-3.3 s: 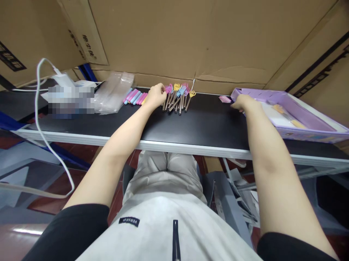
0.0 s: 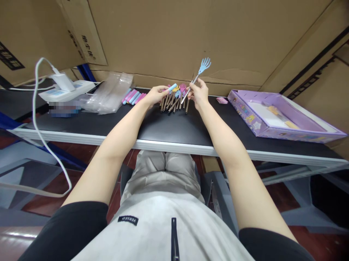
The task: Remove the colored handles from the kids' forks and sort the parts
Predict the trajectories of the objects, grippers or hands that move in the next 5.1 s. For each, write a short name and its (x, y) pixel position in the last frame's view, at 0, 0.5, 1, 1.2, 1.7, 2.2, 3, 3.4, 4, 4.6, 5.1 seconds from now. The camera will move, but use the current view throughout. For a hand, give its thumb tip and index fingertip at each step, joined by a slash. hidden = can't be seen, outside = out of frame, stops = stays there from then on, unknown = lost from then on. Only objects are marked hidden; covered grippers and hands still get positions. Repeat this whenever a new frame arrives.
light blue handle sleeve: (171, 88) (173, 100) (173, 100) (174, 98) (170, 94) (173, 94) (173, 94) (173, 94) (174, 95) (199, 106) (198, 112)
telescopic metal fork with blue claw head: (196, 80) (200, 83) (201, 84) (201, 85) (195, 87) (187, 89) (187, 88) (187, 88) (185, 90) (202, 94) (198, 103)
left hand: (170, 91)/(172, 93) (172, 103)/(172, 103) (173, 104)/(172, 103) (172, 102)/(171, 102) (173, 96)/(168, 97) (173, 96)/(169, 98) (176, 94)/(171, 97) (176, 94)/(172, 97) (175, 96)/(172, 99) (164, 94)/(165, 96) (161, 95)/(163, 97)
right hand: (185, 80)/(189, 79) (197, 78)/(196, 81) (199, 78)/(200, 82) (200, 78)/(200, 82) (194, 80)/(197, 87) (181, 86)/(187, 92) (188, 74)/(192, 87) (184, 77)/(190, 89) (181, 83)/(186, 91) (199, 91)/(196, 92) (198, 100)/(200, 101)

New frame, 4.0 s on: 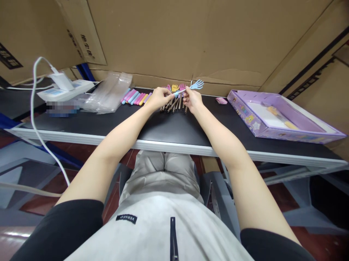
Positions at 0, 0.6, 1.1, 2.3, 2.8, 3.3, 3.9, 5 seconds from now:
light blue handle sleeve: (173, 95) (198, 106) (198, 112) (199, 112) (195, 108) (176, 104) (169, 96) (167, 93)
telescopic metal fork with blue claw head: (184, 90) (201, 94) (197, 103) (197, 104) (199, 95) (185, 88) (183, 90) (182, 87)
left hand: (174, 96)/(171, 98) (163, 94)/(165, 96) (160, 95)/(163, 97) (160, 103)/(159, 103) (159, 102)/(159, 103) (177, 97)/(172, 99) (171, 96)/(173, 95) (171, 93)/(169, 97)
right hand: (180, 83)/(186, 91) (198, 91)/(196, 92) (197, 100)/(199, 101) (195, 105)/(197, 103) (197, 95)/(198, 98) (180, 86)/(184, 90) (174, 89)/(177, 94) (184, 75)/(189, 86)

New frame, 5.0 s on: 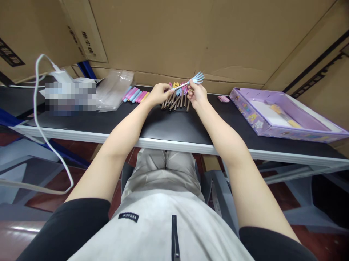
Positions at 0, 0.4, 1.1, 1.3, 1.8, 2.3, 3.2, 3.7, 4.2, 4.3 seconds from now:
light blue handle sleeve: (168, 91) (164, 88) (153, 89) (150, 87) (166, 89) (163, 84) (157, 81) (152, 80) (162, 98) (163, 101)
telescopic metal fork with blue claw head: (184, 85) (190, 81) (193, 83) (191, 82) (183, 85) (184, 80) (183, 83) (185, 76) (188, 82) (181, 83)
left hand: (173, 91)/(171, 95) (168, 89)/(168, 92) (157, 88)/(158, 90) (153, 87)/(155, 88) (169, 90)/(169, 93) (165, 84)/(166, 87) (164, 85)/(165, 87) (158, 79)/(157, 83) (164, 87)/(164, 90) (171, 92)/(169, 95)
right hand: (187, 73)/(191, 84) (209, 65)/(205, 78) (225, 70)/(223, 83) (220, 71)/(220, 82) (185, 73)/(190, 88) (194, 64)/(194, 80) (203, 66)/(199, 84) (208, 69)/(204, 79) (198, 72)/(192, 80) (192, 72)/(186, 79)

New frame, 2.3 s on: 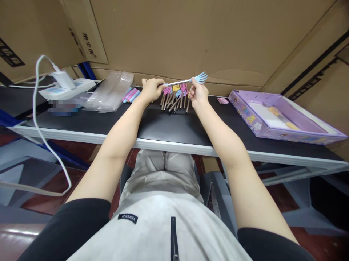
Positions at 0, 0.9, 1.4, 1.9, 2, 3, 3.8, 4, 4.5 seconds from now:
light blue handle sleeve: (163, 86) (156, 83) (152, 81) (161, 99) (163, 102) (178, 104) (196, 109) stops
telescopic metal fork with blue claw head: (184, 82) (183, 85) (184, 78) (187, 83) (180, 85) (182, 92) (196, 102) stops
left hand: (165, 86)/(165, 89) (164, 86)/(164, 89) (158, 81)/(157, 84) (164, 89)/(163, 91) (171, 93)/(169, 96) (174, 97)/(178, 100) (153, 91)/(156, 91) (155, 92)/(157, 89) (159, 100)/(159, 99)
right hand: (194, 66)/(194, 82) (202, 69)/(199, 86) (207, 72)/(203, 81) (197, 74)/(191, 82) (191, 74)/(185, 81) (177, 89)/(175, 87) (197, 97)/(197, 97) (204, 93)/(206, 88) (202, 103)/(202, 101)

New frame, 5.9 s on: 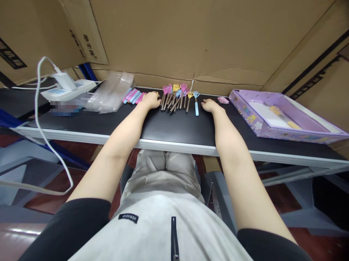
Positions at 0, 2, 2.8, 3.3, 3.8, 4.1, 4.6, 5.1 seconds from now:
clear plastic bag: (115, 91) (115, 91) (115, 91) (116, 93) (130, 61) (156, 68) (154, 79) (159, 89)
left hand: (160, 100)/(160, 99) (94, 96)/(78, 90) (100, 83)/(96, 81) (126, 94)/(116, 83) (127, 68)/(125, 46) (152, 76)/(147, 60) (151, 77)/(147, 70) (159, 93)/(158, 64)
right hand: (202, 103)/(202, 101) (201, 103)/(201, 102) (201, 103)/(201, 102) (201, 103)/(201, 101) (203, 101)/(203, 99) (191, 80)/(188, 85) (180, 100)/(179, 92) (179, 99)/(182, 96)

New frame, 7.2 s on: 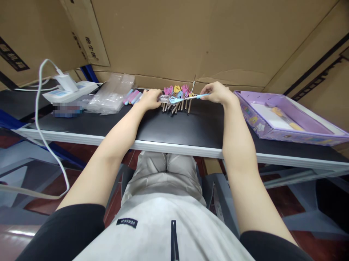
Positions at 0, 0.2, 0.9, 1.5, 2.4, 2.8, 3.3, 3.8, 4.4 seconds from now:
light blue handle sleeve: (203, 96) (202, 95) (200, 95) (187, 97) (176, 100) (170, 101) (170, 103) (172, 102) (186, 116)
telescopic metal fork with blue claw head: (188, 98) (187, 98) (185, 97) (171, 98) (163, 99) hidden hidden hidden (176, 103)
clear plastic bag: (147, 96) (147, 97) (148, 97) (150, 97) (153, 98) (153, 98) (154, 97) (157, 97) (181, 107)
left hand: (158, 102)/(161, 97) (158, 102)/(161, 96) (159, 100)/(161, 96) (161, 102)/(163, 100) (162, 101)/(166, 100) (165, 101)/(169, 101) (165, 102)/(169, 103) (170, 101)/(173, 104) (190, 111)/(192, 113)
right hand: (196, 96)/(201, 95) (196, 98)/(200, 96) (193, 96)/(198, 96) (183, 100)/(184, 97) (180, 103)/(183, 102) (169, 105)/(176, 104) (169, 109)/(177, 108) (173, 98)/(182, 101) unknown

